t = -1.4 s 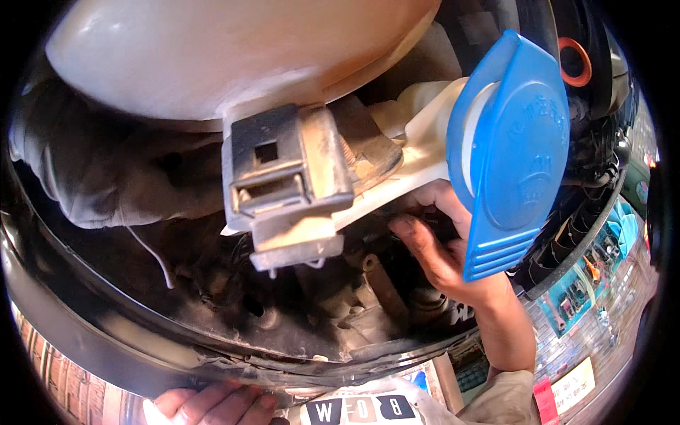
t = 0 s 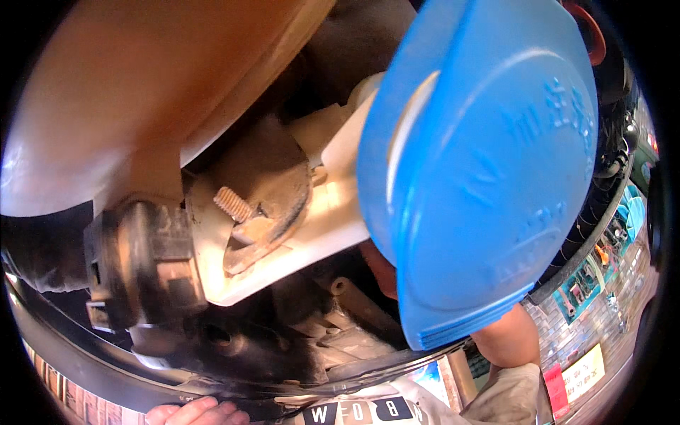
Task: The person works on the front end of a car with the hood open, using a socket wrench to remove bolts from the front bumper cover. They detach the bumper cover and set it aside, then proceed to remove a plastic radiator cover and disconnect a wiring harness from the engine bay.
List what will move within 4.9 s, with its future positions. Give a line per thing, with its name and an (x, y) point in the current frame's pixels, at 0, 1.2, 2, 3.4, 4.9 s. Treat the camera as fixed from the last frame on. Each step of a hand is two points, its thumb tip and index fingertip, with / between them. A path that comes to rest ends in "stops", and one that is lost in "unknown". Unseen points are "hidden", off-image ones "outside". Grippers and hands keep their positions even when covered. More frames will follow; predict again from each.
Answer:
left hand: outside/(236, 412) (260, 423)/(233, 405) (267, 406)/(254, 392) (251, 398)/(236, 383) (248, 408)/(237, 394)
right hand: (363, 268)/(359, 236) (313, 259)/(293, 203) (336, 202)/(327, 168) (326, 240)/(313, 202) (394, 259)/(393, 251)

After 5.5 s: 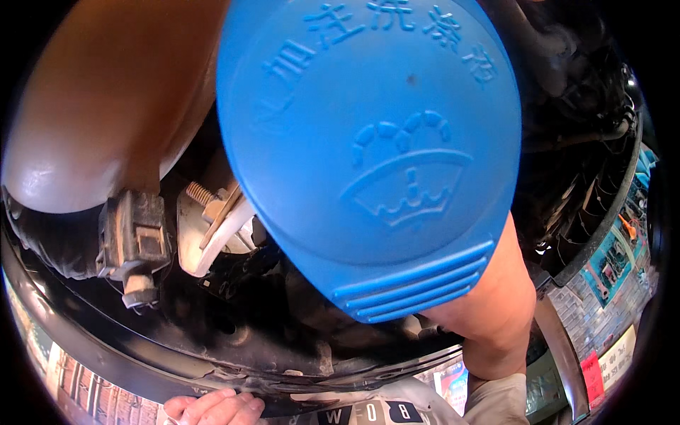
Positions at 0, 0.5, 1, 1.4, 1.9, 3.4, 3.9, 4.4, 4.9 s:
car headlight assembly: (356, 314) (356, 314) (356, 314) (356, 314) (386, 298) (383, 291) (392, 287) (385, 291) (388, 296)
left hand: (257, 412)/(254, 399) (260, 417)/(259, 402) (257, 417)/(258, 409) (232, 420)/(179, 402) (230, 331)/(228, 293) (260, 311)/(272, 291) (266, 314)/(277, 293) (250, 317)/(259, 292) (252, 321)/(261, 285)
right hand: (375, 245)/(385, 235) (360, 246)/(363, 228) (369, 217)/(370, 209) (447, 249)/(465, 206) (498, 298)/(503, 278) (521, 267)/(496, 249) (520, 265)/(498, 249) (518, 271)/(497, 251) (515, 272)/(496, 253)

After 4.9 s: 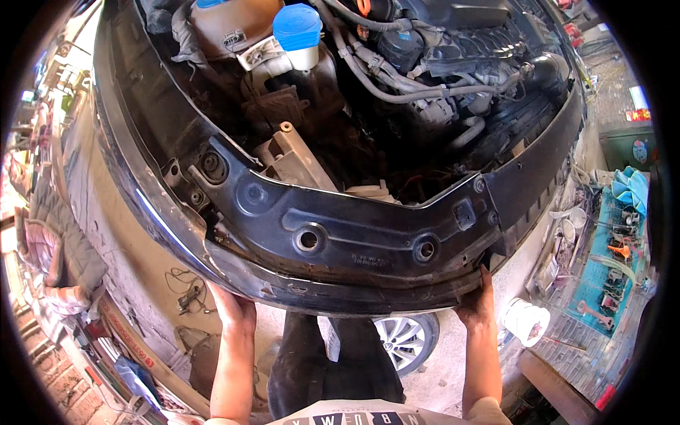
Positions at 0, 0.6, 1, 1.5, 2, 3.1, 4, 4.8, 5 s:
car headlight assembly: (345, 293) (347, 296) (338, 307) (355, 296) (349, 285) (349, 268) (357, 253) (419, 275) (421, 274)
left hand: (205, 267)/(226, 250) (214, 275)/(226, 260) (209, 266)/(227, 252) (208, 249)/(225, 237) (193, 247)/(213, 233) (199, 244)/(232, 236) (241, 256)/(238, 225) (450, 278)/(453, 245) (450, 272)/(462, 246)
right hand: (483, 266)/(461, 259) (484, 264)/(462, 258) (478, 265)/(459, 261) (475, 265)/(458, 264) (459, 275)/(466, 266) (451, 281)/(460, 262) (453, 292)/(463, 284) (445, 288)/(440, 286) (445, 286)/(438, 285)

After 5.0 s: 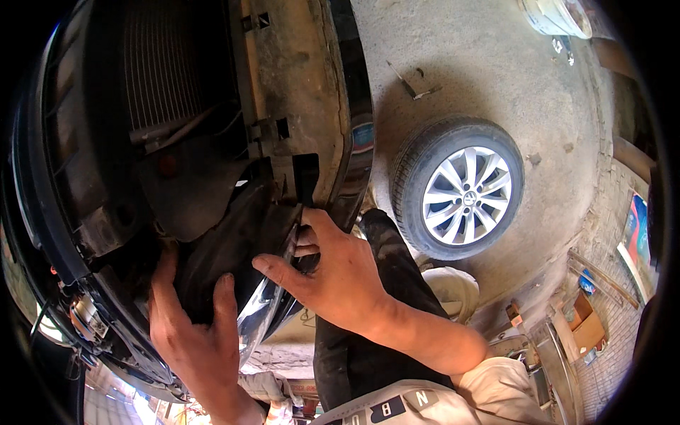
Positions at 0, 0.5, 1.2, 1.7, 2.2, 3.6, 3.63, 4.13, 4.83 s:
car headlight assembly: (236, 278) (246, 274) (236, 294) (241, 296) (242, 301) (253, 317) (256, 315) (248, 336) (279, 309)
left hand: (211, 278)/(172, 248) (213, 278)/(172, 265) (216, 277)/(180, 263) (217, 274)/(175, 262) (231, 269)/(189, 256) (254, 312)/(216, 293) (253, 336)/(218, 323) (235, 378)/(240, 357) (239, 359)/(240, 345)
right hand: (260, 263)/(302, 220) (258, 271)/(297, 227) (273, 248)/(297, 233) (278, 235)/(300, 232) (296, 223)/(310, 233) (334, 213)/(332, 210) (341, 211)/(339, 204) (196, 322)/(205, 236) (200, 233)/(220, 223)

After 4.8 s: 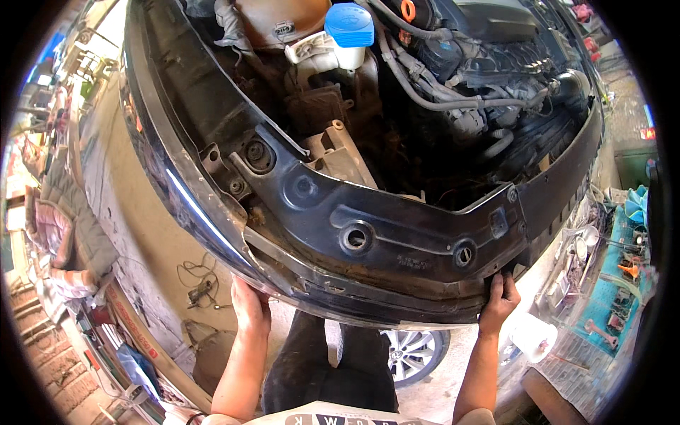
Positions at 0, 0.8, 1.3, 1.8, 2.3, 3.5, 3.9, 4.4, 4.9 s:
car headlight assembly: (367, 300) (373, 298) (372, 299) (359, 312) (363, 310) (363, 309) (388, 273) stops
left hand: (231, 267)/(251, 261) (241, 271)/(255, 265) (247, 268)/(251, 259) (247, 278)/(238, 260) (210, 269)/(221, 248) (235, 256)/(250, 237) (247, 266)/(246, 251) (219, 365)/(217, 353) (239, 344)/(244, 314)
right hand: (498, 274)/(493, 277) (505, 273)/(498, 289) (507, 277)/(499, 294) (517, 305)/(516, 281) (503, 322)/(515, 292) (509, 328)/(521, 302) (517, 319)/(525, 292) (381, 323)/(395, 317) (373, 332)/(382, 332)

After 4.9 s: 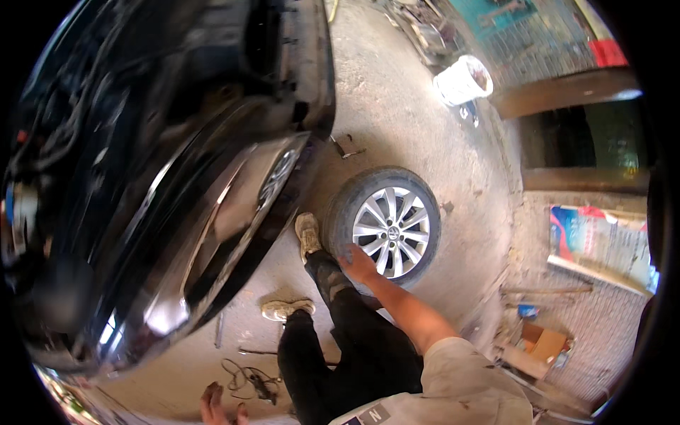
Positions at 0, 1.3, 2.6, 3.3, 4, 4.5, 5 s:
socket wrench and driver bunch: (342, 149) (346, 142) outside hidden outside outside outside
left hand: (246, 409)/(219, 387) (209, 185)/(170, 132) (231, 176)/(185, 140) (225, 165)/(178, 124) (186, 68)/(177, 61) (184, 66)/(172, 69) (178, 57)/(164, 68)
right hand: (338, 257)/(347, 246) (332, 173)/(335, 173) outside outside (138, 1)/outside (131, 5)/outside outside

